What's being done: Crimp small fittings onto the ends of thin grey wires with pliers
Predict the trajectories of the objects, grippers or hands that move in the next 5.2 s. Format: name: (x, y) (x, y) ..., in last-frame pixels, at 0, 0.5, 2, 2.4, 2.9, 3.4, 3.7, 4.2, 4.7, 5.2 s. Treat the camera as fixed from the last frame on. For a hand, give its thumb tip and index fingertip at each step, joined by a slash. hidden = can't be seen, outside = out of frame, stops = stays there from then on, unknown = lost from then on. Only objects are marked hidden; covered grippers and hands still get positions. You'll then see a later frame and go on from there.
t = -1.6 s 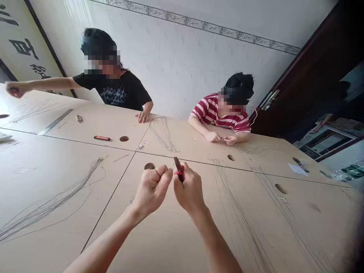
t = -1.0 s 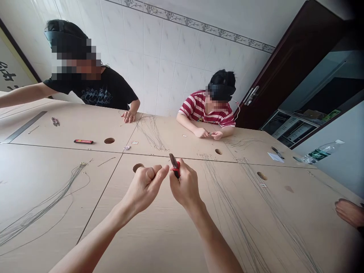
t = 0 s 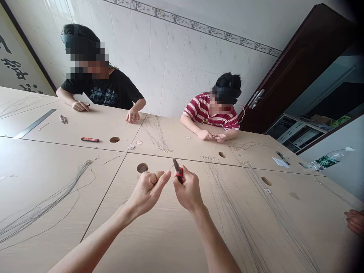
red and black pliers: (179, 172) (179, 170) (176, 173) (173, 178) (178, 171) (175, 172) (175, 175) (173, 177) (175, 177) (182, 176)
thin grey wire: (172, 171) (172, 171) (167, 175) (161, 185) (168, 177) (167, 177) (161, 191) (165, 173) (165, 171) (168, 175)
left hand: (169, 173)/(150, 185) (169, 171)/(155, 183) (162, 177)/(142, 190) (155, 186)/(139, 202) (166, 175)/(161, 191) (165, 178)/(168, 171) (162, 175)/(166, 174) (164, 171)/(164, 177) (167, 168)/(162, 180) (169, 173)/(161, 185)
right hand: (176, 177)/(183, 182) (175, 174)/(180, 180) (174, 178)/(181, 184) (172, 182)/(179, 185) (175, 176)/(179, 181) (172, 180)/(177, 184) (172, 181)/(176, 185) (171, 185)/(177, 188) (170, 185)/(172, 187) (170, 176)/(171, 181)

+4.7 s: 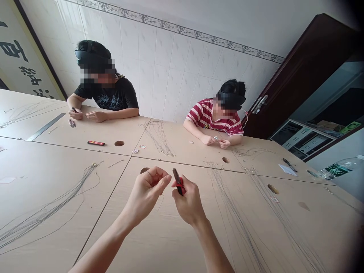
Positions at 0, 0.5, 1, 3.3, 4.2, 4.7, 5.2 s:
red and black pliers: (179, 183) (187, 182) (190, 184) (194, 183) (195, 179) (203, 181) (201, 180)
thin grey wire: (170, 177) (173, 180) (174, 183) (164, 198) (164, 178) (148, 224) (162, 177)
left hand: (172, 174)/(167, 186) (174, 179)/(166, 191) (174, 180)/(168, 192) (147, 197)/(150, 172) (85, 147)/(135, 147) (169, 161)/(181, 175) (92, 158)/(137, 141)
right hand: (174, 191)/(176, 192) (175, 181)/(175, 186) (178, 183)/(182, 191) (181, 180)/(186, 190) (182, 176)/(184, 185) (187, 175)/(191, 184) (187, 176)/(189, 185)

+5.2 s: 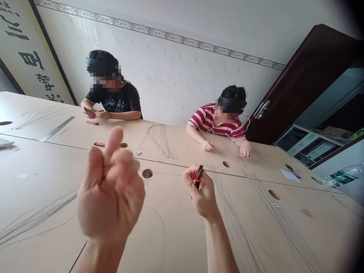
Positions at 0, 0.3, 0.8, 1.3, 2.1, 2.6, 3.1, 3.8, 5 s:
red and black pliers: (198, 179) (201, 181) (201, 181) (199, 181) (184, 178) (183, 179) (182, 178) (184, 178) (179, 178)
thin grey wire: (162, 174) (175, 176) (183, 178) (182, 178) (172, 168) (174, 170) (174, 167) (179, 174) (171, 176)
left hand: (106, 154)/(141, 142) (166, 152)/(182, 162) (177, 176)/(177, 181) (179, 176)/(177, 182) (169, 167)/(167, 175) (173, 169)/(172, 175) (172, 167)/(171, 176) (177, 171)/(177, 180) (170, 174)/(168, 184)
right hand: (185, 175)/(187, 183) (187, 175)/(189, 185) (187, 175)/(190, 184) (186, 175)/(189, 183) (184, 186)/(181, 182) (183, 184)/(183, 185) (182, 183)/(183, 186) (180, 180)/(181, 186) (177, 182)/(175, 185)

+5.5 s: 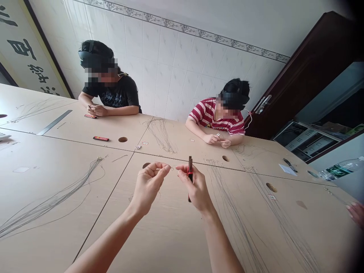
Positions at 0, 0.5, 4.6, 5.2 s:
red and black pliers: (190, 173) (196, 174) (210, 165) (129, 174)
thin grey wire: (173, 168) (182, 174) hidden hidden
left hand: (170, 165)/(167, 173) (181, 173)/(180, 178) (101, 175)/(100, 180) (106, 177)/(103, 181)
right hand: (179, 171)/(177, 172) (185, 172)/(186, 180) (205, 169)/(205, 170) (118, 171)/(118, 174)

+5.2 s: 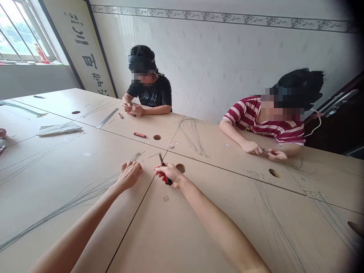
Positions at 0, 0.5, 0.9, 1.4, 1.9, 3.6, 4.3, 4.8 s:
red and black pliers: (164, 171) (161, 171) (158, 171) (155, 170) hidden outside (262, 151) (236, 174)
left hand: (143, 170)/(141, 173) (144, 169)/(142, 172) (143, 168)/(142, 171) (142, 164)/(142, 169) (138, 173)/(139, 175) (131, 173)/(132, 170) (95, 185)/(97, 185) (216, 172)/(220, 162)
right hand: (155, 167)/(154, 170) (153, 165)/(152, 167) (149, 164)/(148, 167) (148, 163)/(146, 167) unknown

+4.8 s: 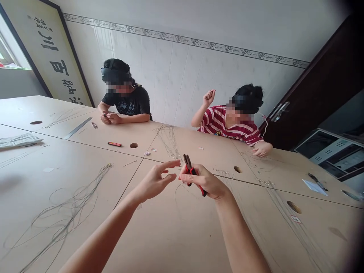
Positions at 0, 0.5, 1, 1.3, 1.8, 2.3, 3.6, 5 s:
red and black pliers: (191, 171) (193, 175) (193, 178) (192, 180) (196, 181) (199, 179) (204, 181) (203, 192)
thin grey wire: (176, 188) (175, 188) (175, 188) (175, 190) (176, 191) (176, 189) (192, 174) (191, 184)
left hand: (178, 173)/(183, 164) (178, 171)/(179, 177) (176, 178)/(173, 185) (176, 179)/(174, 187) (175, 179)/(176, 186) (178, 176)/(178, 184) (183, 181)/(197, 176) (188, 181)/(190, 186)
right hand: (181, 176)/(185, 182) (182, 178)/(185, 183) (182, 178)/(182, 181) (183, 179)/(185, 186) (187, 178)/(189, 186) (188, 176)/(189, 180) (191, 177)/(190, 181) (193, 194)/(200, 201)

